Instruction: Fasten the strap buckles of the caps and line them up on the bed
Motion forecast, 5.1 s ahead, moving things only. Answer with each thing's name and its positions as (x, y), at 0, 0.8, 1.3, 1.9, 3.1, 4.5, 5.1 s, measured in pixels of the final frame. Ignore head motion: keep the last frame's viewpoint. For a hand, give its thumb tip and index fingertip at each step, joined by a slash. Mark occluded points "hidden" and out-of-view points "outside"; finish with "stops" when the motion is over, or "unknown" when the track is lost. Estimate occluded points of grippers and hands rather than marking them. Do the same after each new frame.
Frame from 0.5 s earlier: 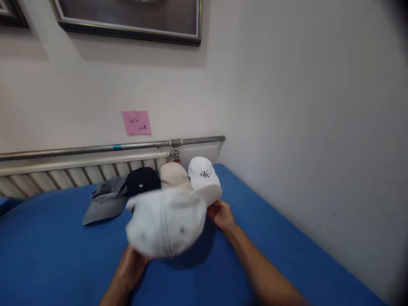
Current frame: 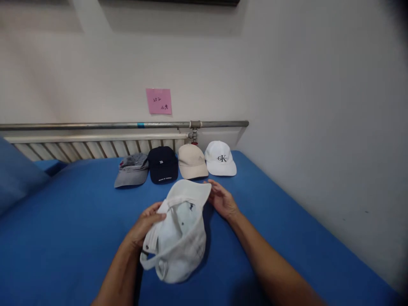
pale blue cap with small dark logo: (178, 229) (186, 219) stops
left hand: (169, 216)/(170, 205) (171, 214)/(179, 215) (173, 227)/(180, 222) (181, 230)/(188, 227) (175, 210)/(183, 216) (173, 221)/(173, 218) (159, 207)/(163, 203)
right hand: (214, 185)/(210, 181) (204, 216)/(197, 220) (200, 213)/(195, 214) (191, 226)/(190, 226) (187, 222)/(181, 221) (204, 207)/(199, 203) (208, 236)/(205, 234)

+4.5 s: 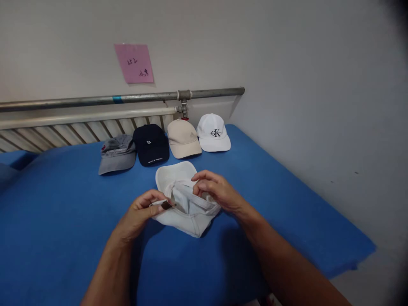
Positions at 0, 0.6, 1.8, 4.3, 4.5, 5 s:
pale blue cap with small dark logo: (185, 200) (182, 199) (21, 235) hidden hidden hidden
white CK logo cap: (214, 133) (214, 133) (214, 133) (214, 133) (211, 132) (201, 125)
left hand: (165, 205)/(165, 201) (148, 192)/(152, 187) (6, 276)/outside (181, 185)/(182, 184) (179, 185)/(181, 185) (164, 180)/(166, 179)
right hand: (199, 186)/(193, 182) (204, 216)/(202, 214) (198, 177)/(198, 175) (223, 138)/(217, 138) unknown

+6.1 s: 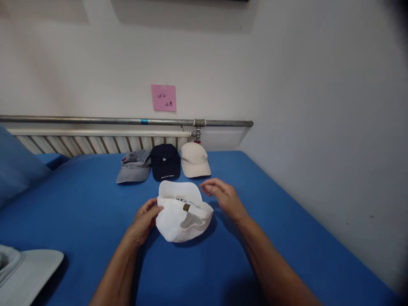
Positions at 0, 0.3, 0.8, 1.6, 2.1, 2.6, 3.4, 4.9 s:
white CK logo cap: (184, 212) (177, 215) (177, 218) (178, 220) (177, 220) (182, 219) (47, 187) (63, 226)
left hand: (165, 204)/(163, 198) (163, 206)/(163, 196) (176, 222)/(182, 215) (178, 222)/(182, 215) (170, 221)/(170, 220) (149, 213)/(156, 200) (64, 224)/(64, 218) (181, 199)/(181, 196)
right hand: (206, 189)/(202, 187) (188, 219)/(177, 212) (194, 217)/(184, 216) (193, 217)/(183, 214) (190, 213)/(186, 217) (217, 187)/(218, 189) (222, 188)/(222, 183) (208, 180)/(209, 179)

